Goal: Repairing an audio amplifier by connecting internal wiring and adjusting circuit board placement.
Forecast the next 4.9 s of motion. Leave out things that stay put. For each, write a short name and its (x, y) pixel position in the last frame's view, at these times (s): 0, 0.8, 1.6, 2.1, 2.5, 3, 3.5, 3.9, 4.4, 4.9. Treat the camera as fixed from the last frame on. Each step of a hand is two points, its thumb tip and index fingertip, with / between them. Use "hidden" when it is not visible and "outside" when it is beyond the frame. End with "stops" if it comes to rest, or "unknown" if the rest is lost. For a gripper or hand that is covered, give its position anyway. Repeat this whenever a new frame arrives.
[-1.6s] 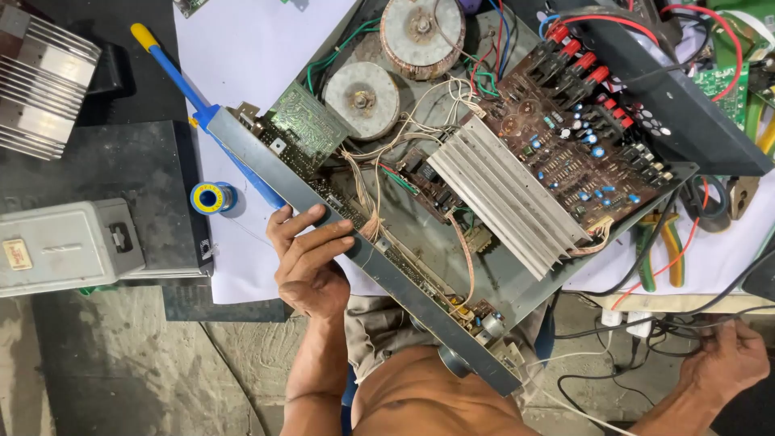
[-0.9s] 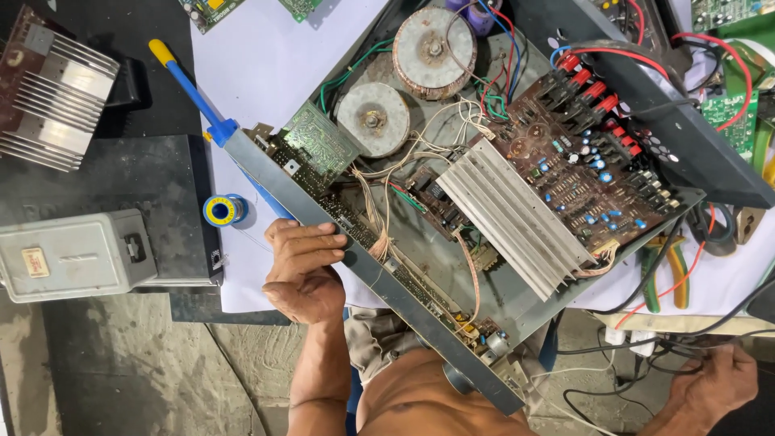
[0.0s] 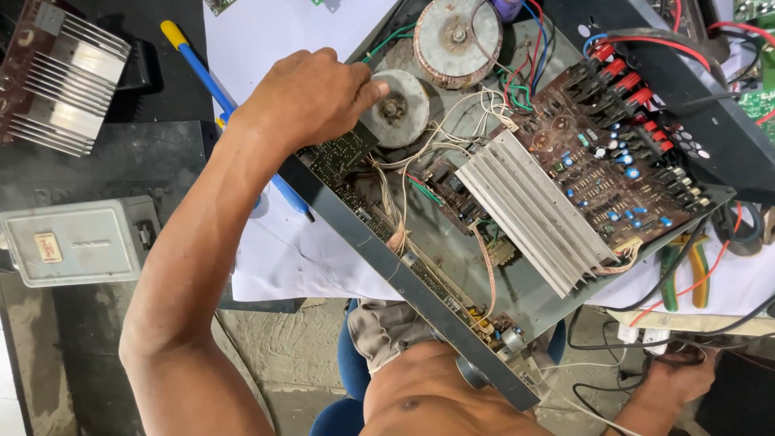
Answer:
black two-pin power plug with cord: (678, 346) (675, 345) (678, 340) (668, 339) (665, 337) (665, 338) (668, 339) (668, 338) (667, 336) (687, 309)
left hand: (383, 86)/(351, 93) (383, 108)/(357, 106) (416, 171)/(431, 167) (411, 150)/(402, 156) (418, 163)/(404, 150) (413, 156)/(399, 160) (413, 148)/(405, 157) (404, 158)/(401, 163) (484, 155)/(464, 143) (505, 139)/(480, 112)
right hand: (714, 341)/(703, 338) (703, 337)/(693, 332) (700, 341)/(690, 336) (691, 332)/(680, 329) (690, 335)/(681, 328) (685, 335)/(678, 322) (686, 333)/(677, 323) (687, 335)/(677, 321) (683, 333)/(679, 323) outside

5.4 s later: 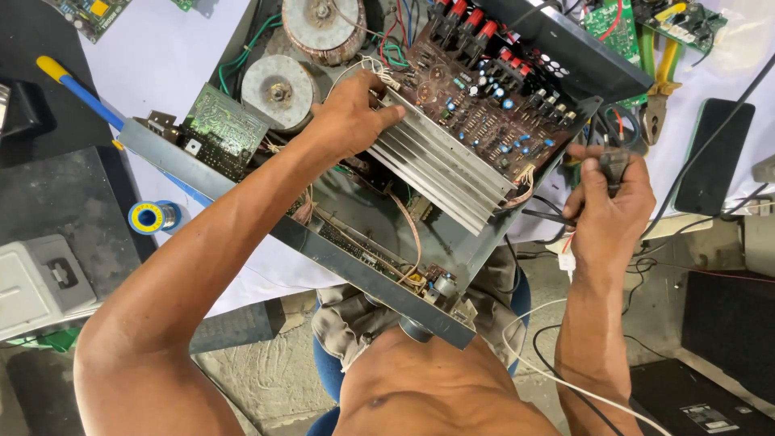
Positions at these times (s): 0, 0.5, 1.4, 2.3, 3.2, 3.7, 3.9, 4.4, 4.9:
black two-pin power plug with cord: (614, 167) (602, 130) (585, 123) (581, 127) stops
left hand: (404, 109)/(387, 94) (405, 108)/(387, 95) (427, 168)/(469, 144) (431, 162)/(466, 147) (445, 175)/(469, 115) (449, 92)/(449, 98) (454, 91)/(450, 97) (451, 93)/(461, 87) (447, 64)/(441, 80)
right hand: (592, 161)/(592, 163) (583, 139)/(584, 130) (564, 139)/(556, 138) (560, 143)/(559, 142) (558, 143)/(559, 144) (558, 144)/(559, 143) (557, 143)/(555, 138) (557, 143)/(553, 126) (556, 143)/(553, 119)

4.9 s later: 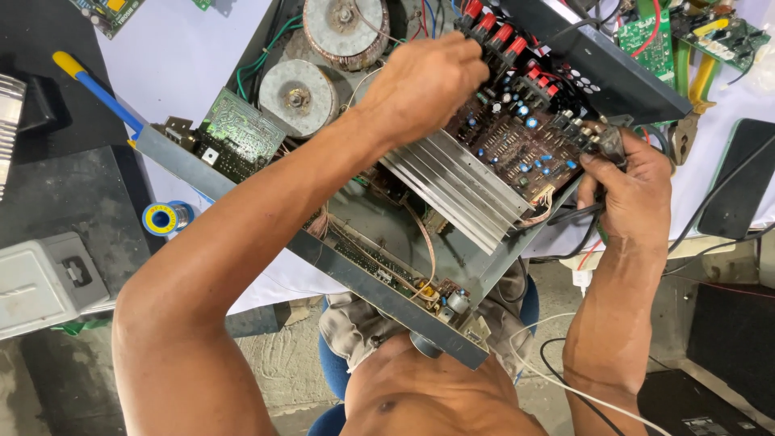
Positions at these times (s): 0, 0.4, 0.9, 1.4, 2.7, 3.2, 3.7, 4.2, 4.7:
left hand: (476, 71)/(468, 87) (450, 72)/(422, 50) (470, 70)/(430, 58) (469, 70)/(431, 57) (415, 81)/(414, 68) (437, 57)/(424, 61) (434, 62)/(423, 66) (444, 82)/(426, 64) (447, 63)/(430, 62)

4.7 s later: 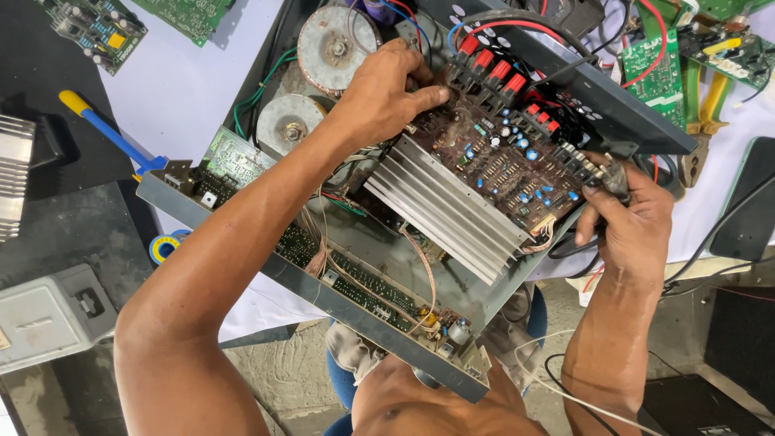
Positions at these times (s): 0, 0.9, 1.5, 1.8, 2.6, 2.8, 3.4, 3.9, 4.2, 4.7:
black two-pin power plug with cord: (615, 179) (611, 182) (609, 197) (607, 199) (605, 196) stops
left hand: (446, 94)/(429, 92) (450, 154)/(428, 67) (444, 156)/(428, 58) (447, 165)/(425, 57) (440, 163)/(425, 53) (442, 164)/(425, 53) (443, 166)/(425, 54) (478, 125)/(425, 86) (487, 127)/(422, 78) (488, 127)/(422, 80)

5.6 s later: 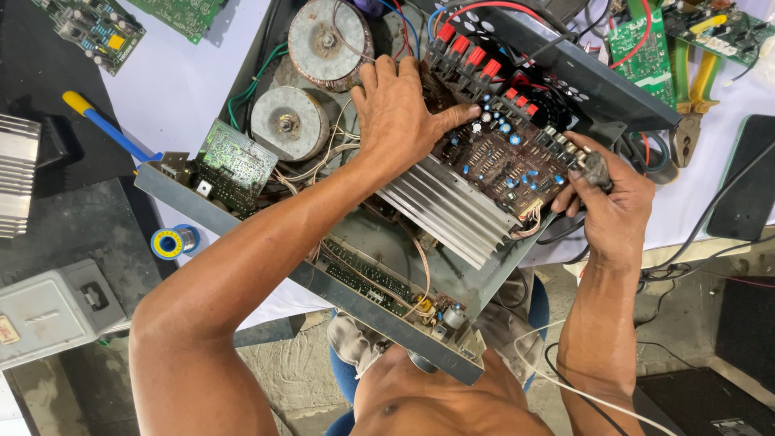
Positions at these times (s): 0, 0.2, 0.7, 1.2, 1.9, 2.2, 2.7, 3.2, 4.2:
brown circuit board with aluminium heatsink: (475, 154) (475, 154) (475, 153) (474, 152) (474, 153) (465, 154) (469, 145) (500, 125) (471, 146)
black two-pin power plug with cord: (596, 170) (596, 170) (596, 170) (596, 168) (607, 165) (600, 165) (609, 153) (654, 106) (650, 167)
left hand: (479, 110)/(414, 74) (478, 111)/(412, 72) (478, 111)/(413, 73) (476, 108)/(411, 71) (407, 109)/(389, 79) (371, 152)/(358, 131) (390, 191)/(383, 123) (388, 161)/(376, 93) (396, 184)/(386, 120)
right hand: (572, 169)/(571, 137) (572, 169)/(571, 137) (572, 169)/(570, 138) (574, 166)/(574, 136) (590, 163)/(590, 133) (584, 163)/(586, 130) (589, 158)/(582, 156) (621, 115)/(629, 122) (627, 168)/(622, 147)

